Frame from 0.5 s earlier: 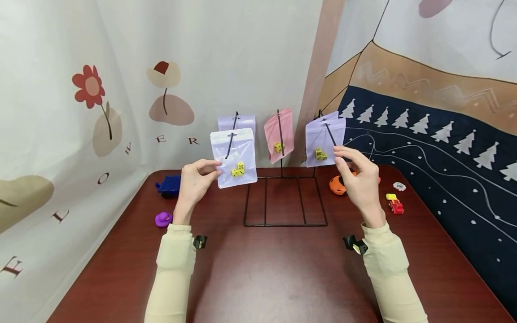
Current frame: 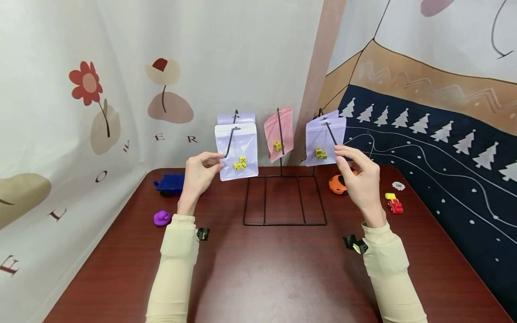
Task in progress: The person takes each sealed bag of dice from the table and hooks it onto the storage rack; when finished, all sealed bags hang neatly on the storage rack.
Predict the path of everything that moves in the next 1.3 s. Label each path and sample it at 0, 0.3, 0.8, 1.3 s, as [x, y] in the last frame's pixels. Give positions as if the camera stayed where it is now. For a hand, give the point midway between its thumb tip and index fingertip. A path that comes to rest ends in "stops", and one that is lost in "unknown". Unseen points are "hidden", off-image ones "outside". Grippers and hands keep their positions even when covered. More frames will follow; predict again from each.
white sealed bag of yellow dice: [237, 152] [237, 150] [239, 143] [238, 141]
left hand: [216, 161] [217, 157] [218, 151] [218, 149]

